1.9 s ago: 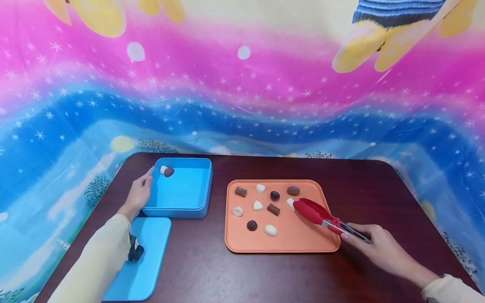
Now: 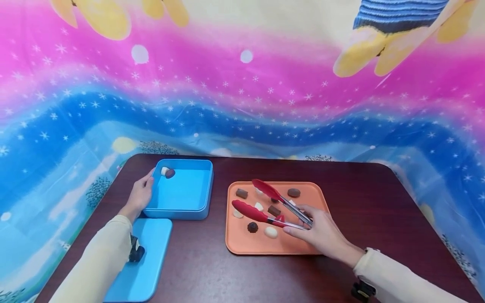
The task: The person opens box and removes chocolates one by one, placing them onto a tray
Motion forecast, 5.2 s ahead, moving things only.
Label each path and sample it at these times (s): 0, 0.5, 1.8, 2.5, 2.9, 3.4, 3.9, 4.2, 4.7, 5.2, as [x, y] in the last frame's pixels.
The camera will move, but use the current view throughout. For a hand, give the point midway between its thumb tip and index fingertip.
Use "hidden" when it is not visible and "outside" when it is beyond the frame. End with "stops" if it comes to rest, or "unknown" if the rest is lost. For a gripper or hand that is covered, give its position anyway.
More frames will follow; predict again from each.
red and steel tongs: [277, 210] [259, 205] [210, 190] [200, 185] [193, 186] [191, 183] [190, 182] [191, 179] stops
right hand: [291, 220] [271, 215] [220, 194] [210, 188] [201, 189] [198, 192] [197, 192] [198, 190] [199, 190] [198, 184]

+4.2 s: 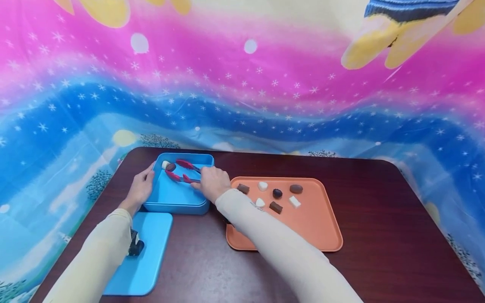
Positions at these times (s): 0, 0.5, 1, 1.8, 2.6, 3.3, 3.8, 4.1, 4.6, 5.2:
red and steel tongs: [192, 174] [191, 174] [191, 172] [197, 176] [205, 180] [223, 187] [240, 191] [251, 197] [274, 204] [313, 220]
brown oval chocolate: [171, 167] [172, 166] [169, 164] [173, 167] [177, 171] [191, 175] [206, 178] [214, 183] [235, 187] [274, 198]
right hand: [199, 186] [200, 185] [199, 179] [207, 181] [216, 187] [232, 197] [250, 201] [261, 205] [285, 212] [327, 230]

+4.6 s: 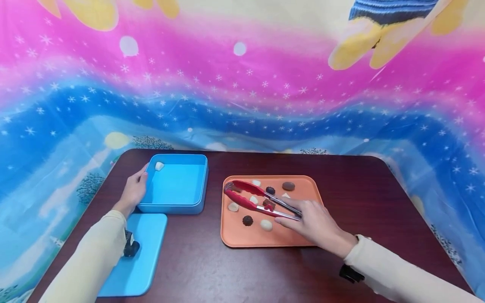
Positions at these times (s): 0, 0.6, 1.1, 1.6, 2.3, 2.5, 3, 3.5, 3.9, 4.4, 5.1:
red and steel tongs: [267, 202] [306, 217] [323, 228] [329, 232] [340, 226] [340, 225] [345, 224] [329, 215] [312, 210] [285, 200] [254, 195]
brown oval chocolate: [229, 187] [267, 196] [283, 207] [288, 212] [305, 204] stops
right hand: [278, 210] [319, 226] [336, 237] [342, 242] [356, 235] [356, 235] [356, 232] [340, 223] [323, 216] [296, 210] [262, 202]

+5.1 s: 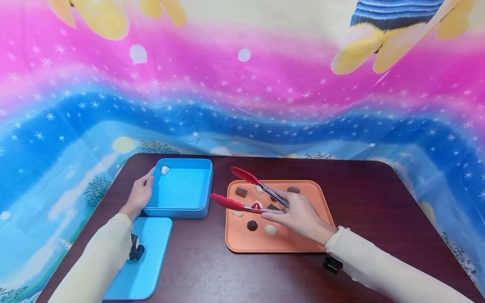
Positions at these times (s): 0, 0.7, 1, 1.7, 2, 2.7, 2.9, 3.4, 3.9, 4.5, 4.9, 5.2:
red and steel tongs: [258, 198] [227, 190] [217, 187] [199, 183] [192, 180] [183, 178] [183, 178] [184, 178] [187, 178] [201, 180] [209, 184] [218, 189]
small white chocolate chunk: [164, 170] [164, 170] [164, 170] [164, 170] [164, 170] [164, 170] [164, 169] [164, 170] [163, 169] [175, 170] [180, 171] [188, 176]
right hand: [266, 205] [237, 196] [225, 193] [205, 185] [198, 183] [192, 187] [191, 188] [193, 187] [196, 184] [210, 187] [219, 190] [227, 195]

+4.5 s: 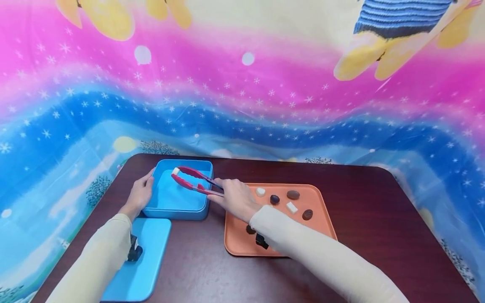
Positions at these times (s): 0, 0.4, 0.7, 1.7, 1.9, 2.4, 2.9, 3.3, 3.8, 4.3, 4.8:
red and steel tongs: [202, 182] [210, 185] [219, 191] [255, 200] [263, 202] [289, 214] [308, 227] [323, 234] [330, 243] [333, 246] [335, 236]
small white chocolate chunk: [176, 171] [181, 172] [189, 177] [221, 184] [228, 184] [252, 195] [270, 207] [283, 215] [288, 225] [291, 229] [291, 229]
right hand: [211, 188] [220, 192] [228, 197] [266, 206] [277, 209] [302, 221] [322, 236] [338, 245] [345, 254] [349, 255] [351, 244]

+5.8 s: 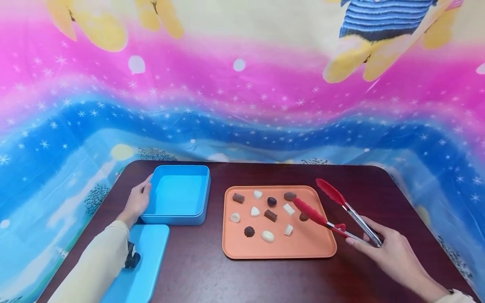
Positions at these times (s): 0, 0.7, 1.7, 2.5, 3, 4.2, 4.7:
red and steel tongs: [343, 219] [361, 215] [369, 213] [369, 215] stops
right hand: [355, 228] [371, 222] [376, 222] [376, 226] [374, 236] [374, 240] [376, 239]

